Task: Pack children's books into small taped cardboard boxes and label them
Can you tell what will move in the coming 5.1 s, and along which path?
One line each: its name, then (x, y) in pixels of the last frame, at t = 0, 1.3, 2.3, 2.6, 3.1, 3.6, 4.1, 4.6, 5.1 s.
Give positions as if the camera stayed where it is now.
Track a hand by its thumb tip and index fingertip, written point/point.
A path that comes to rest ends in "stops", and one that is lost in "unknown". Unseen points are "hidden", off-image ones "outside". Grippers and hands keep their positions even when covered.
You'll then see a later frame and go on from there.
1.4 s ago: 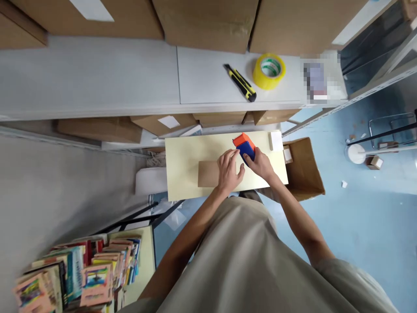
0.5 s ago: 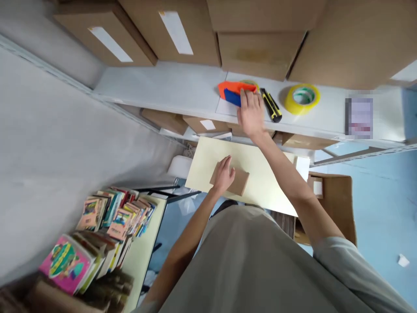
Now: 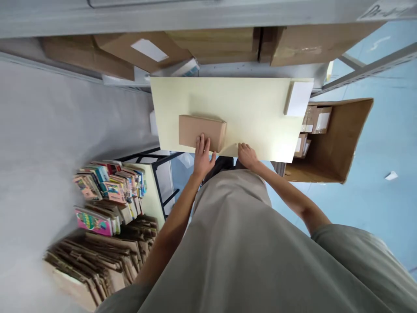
small taped cardboard box: (203, 133) (207, 128) (226, 130) (238, 116) stops
left hand: (217, 151)/(211, 139) (200, 148)/(196, 137) (212, 133)/(213, 127) (217, 134)/(217, 122) (219, 124)/(222, 113) (249, 128)/(255, 121) (257, 132)/(264, 125) (267, 135)/(276, 128) (267, 137)/(275, 131)
right hand: (242, 150)/(238, 145) (230, 146)/(231, 130) (249, 129)/(246, 126) (254, 133)/(259, 117) (290, 105)/(294, 88) (289, 102)/(293, 81) (305, 88)/(298, 85) (294, 104)/(301, 81) (291, 116)/(286, 108)

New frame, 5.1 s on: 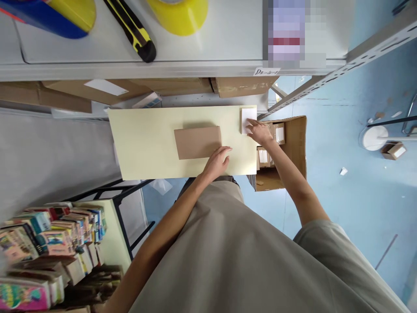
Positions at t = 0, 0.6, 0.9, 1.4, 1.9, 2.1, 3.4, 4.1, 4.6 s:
white label with yellow corner: (249, 120) (248, 120) (250, 110) (250, 107) (250, 107) (250, 101) (158, 170) (69, 197) (33, 200)
left hand: (227, 156)/(234, 150) (233, 148)/(239, 139) (241, 131)/(244, 119) (243, 128)/(245, 117) (245, 132)/(246, 116) (250, 134)/(246, 115) (157, 195)/(159, 194) (66, 220)/(81, 220) (37, 222)/(54, 220)
right hand: (248, 135)/(243, 129) (253, 106)/(251, 108) (253, 92)/(253, 94) (252, 89)/(252, 93) (251, 89)/(252, 92) (256, 90)/(256, 93) (169, 152)/(182, 152) (76, 180)/(112, 172) (36, 182)/(81, 173)

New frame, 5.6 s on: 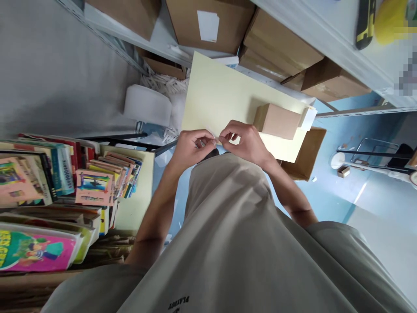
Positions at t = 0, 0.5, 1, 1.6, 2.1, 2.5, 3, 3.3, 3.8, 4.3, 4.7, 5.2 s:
white label with yellow corner: (218, 140) (252, 129) (272, 129) (275, 125) (281, 128) (279, 131) (279, 126) (273, 122) stops
right hand: (218, 138)/(221, 142) (268, 128)/(265, 136) (288, 131)/(282, 137) (276, 144)/(272, 142) (303, 125)/(295, 129) (297, 143)/(290, 145) (301, 124)/(296, 130) (290, 122)/(288, 127) (285, 123)/(283, 127) (283, 125)/(281, 125) (269, 136)/(271, 125) (266, 129)/(264, 118)

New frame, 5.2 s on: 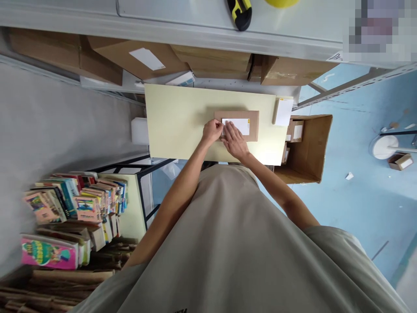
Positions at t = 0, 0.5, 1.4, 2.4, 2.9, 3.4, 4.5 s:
small taped cardboard box: (237, 126) (237, 126) (237, 126) (237, 126) (244, 151) (254, 181) (315, 153)
white label with yellow corner: (236, 127) (236, 126) (236, 128) (235, 126) (244, 141) (254, 167) hidden
left hand: (222, 125)/(224, 127) (223, 127)/(222, 126) (223, 136)/(220, 128) (211, 132)/(212, 134) (213, 155)/(217, 144) (236, 183)/(232, 171) (306, 168)/(305, 157)
right hand: (221, 139)/(222, 126) (227, 132)/(222, 120) (226, 144)/(227, 130) (261, 139)/(265, 127) (274, 157)/(266, 143) (275, 195)/(268, 184) unknown

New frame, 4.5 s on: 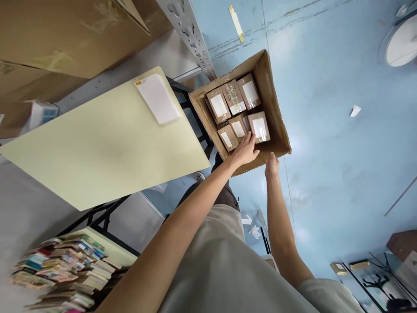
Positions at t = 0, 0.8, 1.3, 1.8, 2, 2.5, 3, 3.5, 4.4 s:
small peach children's book: (26, 285) (26, 285) (26, 285) (26, 285) (26, 285) (26, 285) (28, 284) (29, 281) outside
left hand: (257, 150)/(255, 133) (224, 163)/(230, 159) (97, 239)/(115, 223) outside/(61, 303) outside/(63, 303) (38, 308)/(49, 297) (27, 292)/(38, 286) (34, 294)/(41, 288) outside

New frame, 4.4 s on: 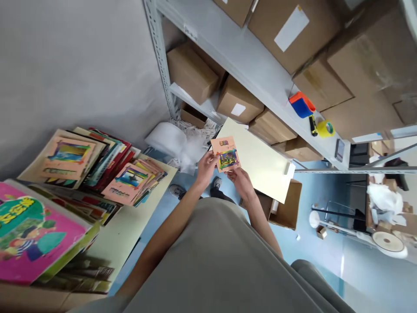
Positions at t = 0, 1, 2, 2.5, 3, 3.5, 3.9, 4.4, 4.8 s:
small peach children's book: (225, 154) (275, 155) (279, 156) (278, 162) (281, 160) (279, 166) (269, 161) (275, 163) (273, 162)
left hand: (221, 155)/(219, 154) (277, 160)/(270, 158) (280, 165)/(272, 163) (273, 162)/(264, 163) (283, 167)/(275, 166) (273, 165)/(263, 163) (269, 164)/(260, 162) (269, 164)/(260, 160) (270, 163)/(262, 164)
right hand: (232, 165)/(230, 168) (270, 162)/(267, 159) (279, 163)/(271, 158) (286, 164)/(275, 163) (283, 166)/(273, 162) (285, 167)/(275, 169) (280, 165)/(271, 160) (282, 164)/(271, 164) (281, 162)/(270, 160)

